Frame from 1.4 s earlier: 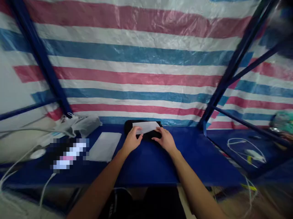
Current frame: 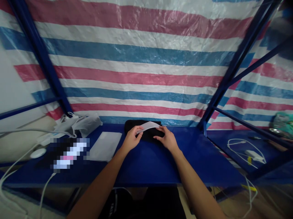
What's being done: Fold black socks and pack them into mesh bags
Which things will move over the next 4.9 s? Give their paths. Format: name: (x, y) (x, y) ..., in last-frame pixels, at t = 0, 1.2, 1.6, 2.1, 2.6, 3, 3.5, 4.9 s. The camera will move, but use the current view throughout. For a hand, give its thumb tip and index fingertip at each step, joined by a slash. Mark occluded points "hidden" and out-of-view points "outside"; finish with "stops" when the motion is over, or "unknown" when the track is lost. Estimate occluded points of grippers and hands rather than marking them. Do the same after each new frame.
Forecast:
white mesh bag: (148, 125) (142, 122) (145, 123) (144, 134) (144, 134) (144, 138) (147, 140) (94, 126)
black socks: (151, 134) (150, 132) (154, 133) (152, 131) (147, 134) (145, 137) (148, 140) hidden
left hand: (142, 133)/(143, 129) (137, 134)/(144, 124) (147, 139)/(154, 130) (143, 128)/(138, 121) (145, 130)/(146, 129) (143, 128)/(146, 130) (146, 134)/(146, 132) (90, 123)/(87, 125)
right hand: (154, 137)/(158, 128) (152, 137)/(156, 130) (154, 132)/(159, 130) (152, 135)/(157, 131) (151, 135)/(153, 136) (150, 141)/(152, 143) (156, 137)/(155, 134) (158, 134)/(157, 134)

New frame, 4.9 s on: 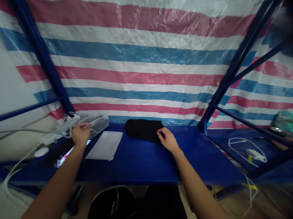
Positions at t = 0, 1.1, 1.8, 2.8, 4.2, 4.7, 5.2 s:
black socks: (144, 130) (149, 129) (153, 159) (141, 170) (141, 172) (138, 170) (138, 156)
left hand: (91, 123)/(88, 124) (136, 126)/(138, 125) (137, 146)/(140, 145) (110, 195)/(130, 186) (137, 172)/(144, 161) (139, 177)/(149, 165) unknown
right hand: (158, 133)/(157, 133) (168, 135)/(163, 133) (175, 149)/(173, 148) (152, 164)/(148, 152) outside (157, 197)/(141, 195) (142, 147)/(146, 146)

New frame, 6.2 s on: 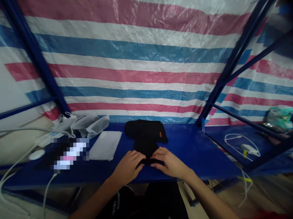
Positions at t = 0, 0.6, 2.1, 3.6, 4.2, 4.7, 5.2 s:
black socks: (146, 152) (148, 153) (144, 149) (140, 147) (150, 131) stops
white mesh bag: (106, 145) (106, 145) (106, 145) (132, 131) (144, 121) (146, 122) (148, 120)
left hand: (142, 162)/(146, 159) (145, 153)/(146, 153) (124, 152)/(122, 146) (134, 142)/(138, 141) (135, 127)/(136, 123) (140, 130)/(144, 128) (138, 130)/(145, 119)
right hand: (153, 164)/(149, 159) (155, 160)/(149, 154) (148, 154)/(150, 145) (137, 154)/(136, 141) (155, 129)/(155, 121) (155, 132)/(155, 123) (153, 131)/(154, 128)

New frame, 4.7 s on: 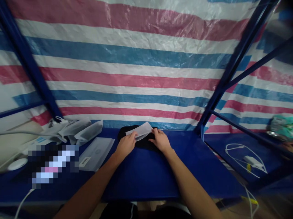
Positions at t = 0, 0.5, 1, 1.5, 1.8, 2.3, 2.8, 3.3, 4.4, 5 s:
black socks: (146, 141) (143, 141) (148, 136) (142, 139) (138, 142) (147, 139) (146, 145) (146, 138) hidden hidden
white mesh bag: (140, 131) (142, 128) (142, 134) (138, 140) (137, 143) (146, 139) (145, 144) (146, 138) (92, 133) (92, 133)
black socks with orange logo: (142, 145) (142, 145) (142, 145) (142, 145) (142, 145) (142, 145) (142, 145) (142, 145) (137, 140) (139, 180)
left hand: (134, 139)/(138, 136) (131, 138)/(139, 127) (138, 135)/(134, 127) (138, 135)/(139, 134) (137, 135)/(138, 134) (140, 139)/(139, 135) (140, 140)/(142, 141) (133, 136)/(133, 133) (128, 150)/(129, 142) (108, 211)/(125, 202)
right hand: (150, 140)/(150, 131) (146, 142)/(148, 137) (148, 135)/(154, 133) (144, 139)/(145, 140) (142, 147)/(146, 149) (156, 135)/(150, 135) (147, 141)/(143, 139) (159, 130)/(157, 130) (151, 153)/(149, 146) (180, 213)/(166, 203)

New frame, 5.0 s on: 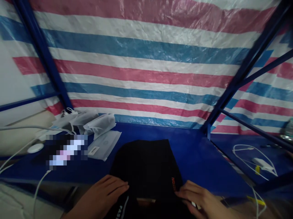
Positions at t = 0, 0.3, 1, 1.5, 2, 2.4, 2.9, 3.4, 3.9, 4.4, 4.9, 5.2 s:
black socks with orange logo: (146, 168) (150, 155) (151, 164) (150, 160) (146, 144) (148, 143) (151, 133) (151, 133) (152, 133) (152, 140) (152, 136) (148, 135)
left hand: (115, 194)/(131, 188) (127, 150)/(132, 142) (141, 170)/(144, 157) (145, 176)/(157, 171) (145, 134)/(146, 129) (146, 138)/(141, 137) (148, 144)/(148, 141) (150, 138)/(150, 137) (151, 143)/(154, 138) (150, 136)/(151, 137) (150, 137)/(152, 137) (148, 141)/(149, 136)
right hand: (184, 203)/(171, 193) (176, 148)/(172, 143) (148, 143)/(150, 137) (134, 157)/(131, 146) (149, 137)/(151, 132) (152, 134)/(153, 129) (156, 142)/(157, 139) (156, 139)/(152, 137) (155, 140)/(154, 135) (154, 135)/(156, 139) (150, 140)/(153, 138) (149, 146)/(154, 142)

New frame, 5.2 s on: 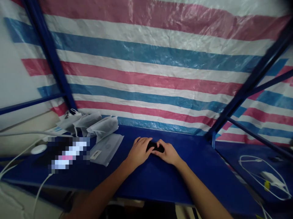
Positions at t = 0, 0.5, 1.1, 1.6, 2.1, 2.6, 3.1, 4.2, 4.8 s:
black socks with orange logo: (155, 147) (142, 154) (145, 160) (147, 152) (150, 147) (157, 138) (158, 140) (157, 142) (152, 144)
white mesh bag with label: (106, 149) (104, 150) (147, 143) (145, 137) (143, 134) (147, 133) (145, 137) (139, 136) (144, 143)
left hand: (151, 147)/(153, 142) (107, 163)/(111, 157) (140, 155)/(142, 147) (138, 150)/(146, 136) (144, 145)/(153, 134) (137, 140)/(142, 136) (143, 145)/(143, 138) (145, 147)/(151, 138) (143, 139)/(137, 134)
right hand: (153, 153)/(158, 149) (143, 160)/(149, 158) (141, 165)/(141, 148) (143, 155)/(142, 142) (147, 149)/(147, 142) (156, 139)/(158, 134) (156, 141)/(158, 135) (157, 137)/(160, 139) (153, 144)/(157, 142)

